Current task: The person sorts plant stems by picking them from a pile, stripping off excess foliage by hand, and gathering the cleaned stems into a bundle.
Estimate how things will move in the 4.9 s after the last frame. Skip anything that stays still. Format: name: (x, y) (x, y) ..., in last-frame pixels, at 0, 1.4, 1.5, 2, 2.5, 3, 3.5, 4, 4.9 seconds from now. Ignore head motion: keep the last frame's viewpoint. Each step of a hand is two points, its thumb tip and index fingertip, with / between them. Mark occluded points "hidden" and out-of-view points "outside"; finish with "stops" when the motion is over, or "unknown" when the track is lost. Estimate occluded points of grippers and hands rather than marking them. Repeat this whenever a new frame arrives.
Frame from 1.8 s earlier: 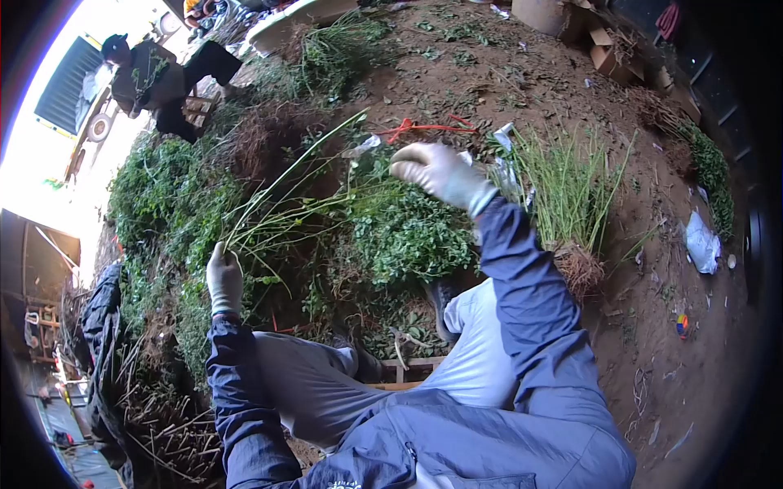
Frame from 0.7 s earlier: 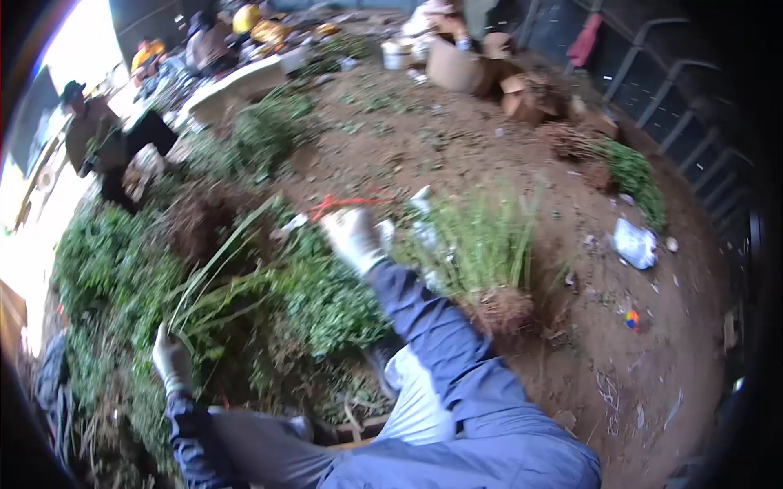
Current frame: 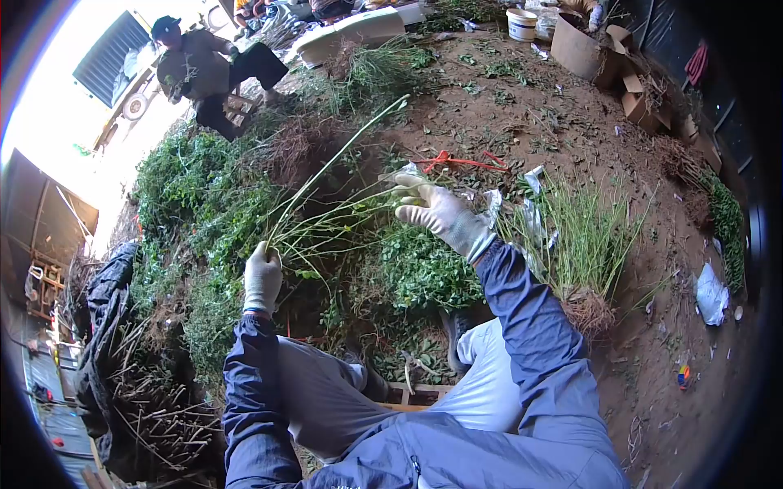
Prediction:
stripped green plant stem with roots: (316, 220) (316, 221) (321, 220) (321, 221) (317, 223) (329, 215) (299, 202) (301, 199) (330, 174)
left hand: (274, 249)/(273, 251) (281, 251)/(283, 253) (285, 251)/(286, 255) (283, 251)/(284, 250) (280, 252)/(281, 256) (295, 247)/(298, 247) (267, 241)/(264, 243) (269, 233)/(267, 238) (327, 243)/(341, 233)
right hand: (396, 213)/(396, 179) (415, 183)/(418, 145) (413, 181)/(408, 163) (454, 175)/(455, 171) (435, 178)/(440, 177) (370, 222)/(378, 210) (427, 190)/(426, 185) (343, 264)/(356, 257) (356, 285)/(370, 260)

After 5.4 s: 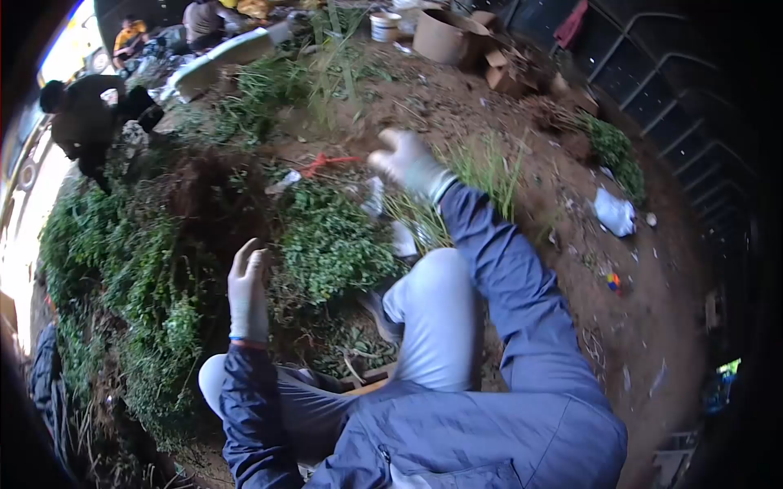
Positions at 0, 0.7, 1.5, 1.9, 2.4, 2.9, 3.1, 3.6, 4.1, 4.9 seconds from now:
stripped green plant stem with roots: (343, 86) (544, 158) hidden hidden hidden hidden hidden hidden hidden hidden
leafy green plant stem with roots: hidden hidden hidden hidden hidden hidden hidden (153, 238) (160, 241) (43, 248)
left hand: (256, 252)/(256, 240) (295, 269)/(293, 265) (382, 309)/(366, 296) (424, 312)/(416, 301) (349, 306)/(344, 297) (242, 265)/(240, 271) (218, 247)/(216, 250) (175, 229)/(167, 222) (185, 243)/(185, 243) (44, 248)/(44, 254)
right hand: (375, 151)/(380, 138) (545, 199)/(549, 197) (426, 178)/(426, 175) (291, 285)/(286, 273) (309, 261)/(311, 254) (301, 278)/(306, 269) (298, 280)/(305, 271) unknown

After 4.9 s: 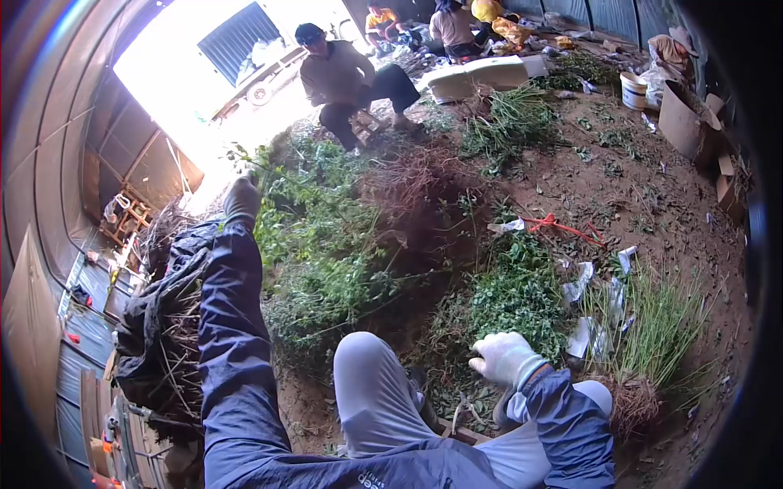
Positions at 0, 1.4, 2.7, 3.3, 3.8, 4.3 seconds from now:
leafy green plant stem with roots: (254, 177) (381, 191) (219, 240) (379, 192) (532, 183) (418, 204)
left hand: (255, 178)/(253, 181) (377, 149)/(374, 142) (218, 204)/(220, 192) (433, 255)/(446, 246) (501, 280)/(493, 254) (420, 282)/(427, 274)
right hand: (471, 363)/(483, 355) (416, 296)/(418, 269) (401, 260)/(405, 235) (444, 296)/(454, 267) (507, 282)/(525, 272) (457, 305)/(472, 292)

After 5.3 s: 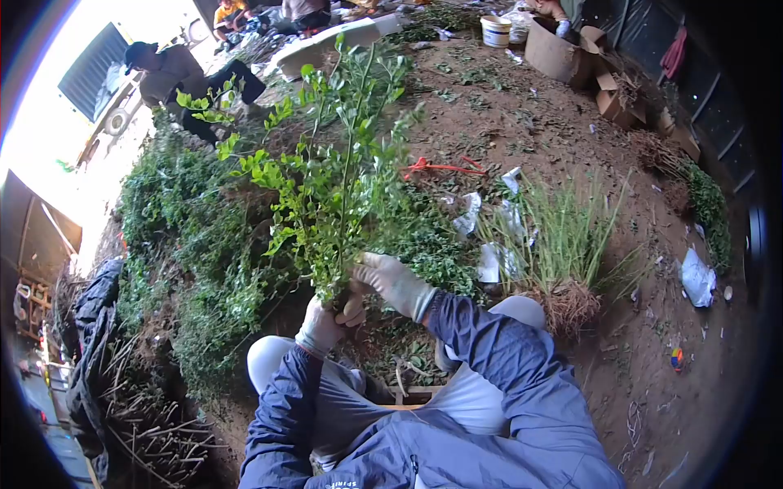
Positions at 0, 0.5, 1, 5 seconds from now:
leafy green plant stem with roots: (333, 196) (319, 187) (327, 190) (402, 205)
left hand: (336, 280)/(354, 289) (323, 269)/(344, 271) (321, 277)/(343, 282) (364, 296)/(375, 308)
right hand: (350, 265)/(342, 269) (346, 246)/(345, 253) (398, 192)/(394, 197) (468, 161)/(450, 158)

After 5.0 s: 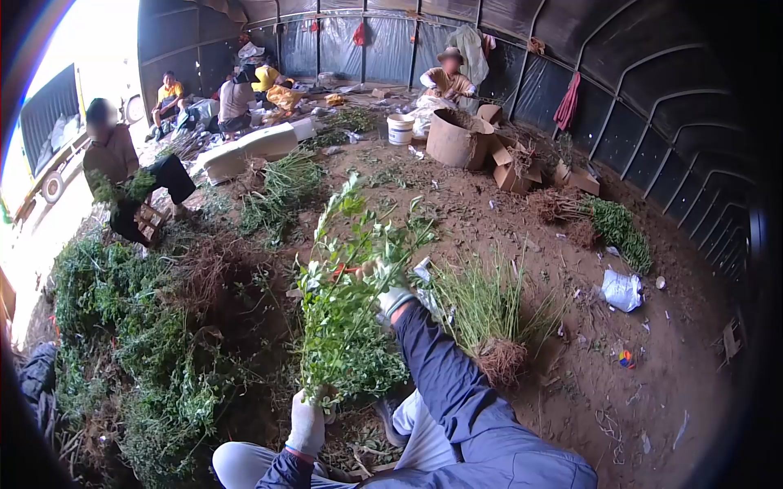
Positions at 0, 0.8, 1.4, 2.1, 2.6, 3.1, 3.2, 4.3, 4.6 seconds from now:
leafy green plant stem with roots: (340, 306) (235, 302) (231, 310) (242, 312) (275, 304) (245, 312) (241, 309) (242, 315) (255, 314)
left hand: (322, 383)/(331, 393) (255, 377)/(271, 382) (259, 384)/(274, 390) (276, 391)/(288, 396) (292, 388)/(308, 394) (270, 399)/(290, 401) (268, 396)/(288, 397) (270, 389)/(284, 392) (271, 384)/(289, 388)
right hand: (386, 263)/(372, 262) (405, 288)/(401, 292) (305, 335)/(297, 327) (301, 312)/(290, 326) (335, 270)/(324, 283) (430, 216)/(419, 225) (411, 243)/(403, 254) (316, 342)/(311, 338) (291, 373)/(288, 357)

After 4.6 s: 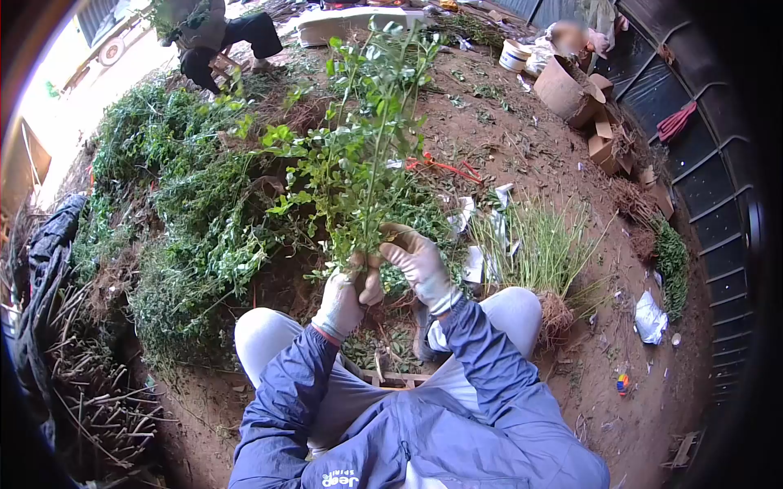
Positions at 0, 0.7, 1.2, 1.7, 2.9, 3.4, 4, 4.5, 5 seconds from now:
leafy green plant stem with roots: (365, 165) (388, 180) (332, 183) (362, 185) (356, 171) (385, 188) (380, 175) (382, 189) (358, 174)
left hand: (353, 251)/(373, 262) (374, 263)/(389, 277) (364, 260)/(364, 247) (373, 273)/(368, 245) (382, 269)/(368, 266) (391, 276)/(379, 272) (394, 269)/(380, 267) (390, 282)/(375, 279) (367, 274)/(351, 272)
right hand: (384, 245)/(380, 226) (490, 193)/(485, 194) (435, 241)/(435, 225) (372, 259)/(373, 252) (408, 260)/(402, 260) (437, 216)/(424, 223) (457, 191)/(446, 194) (495, 175)/(484, 178) (595, 158)/(585, 158)

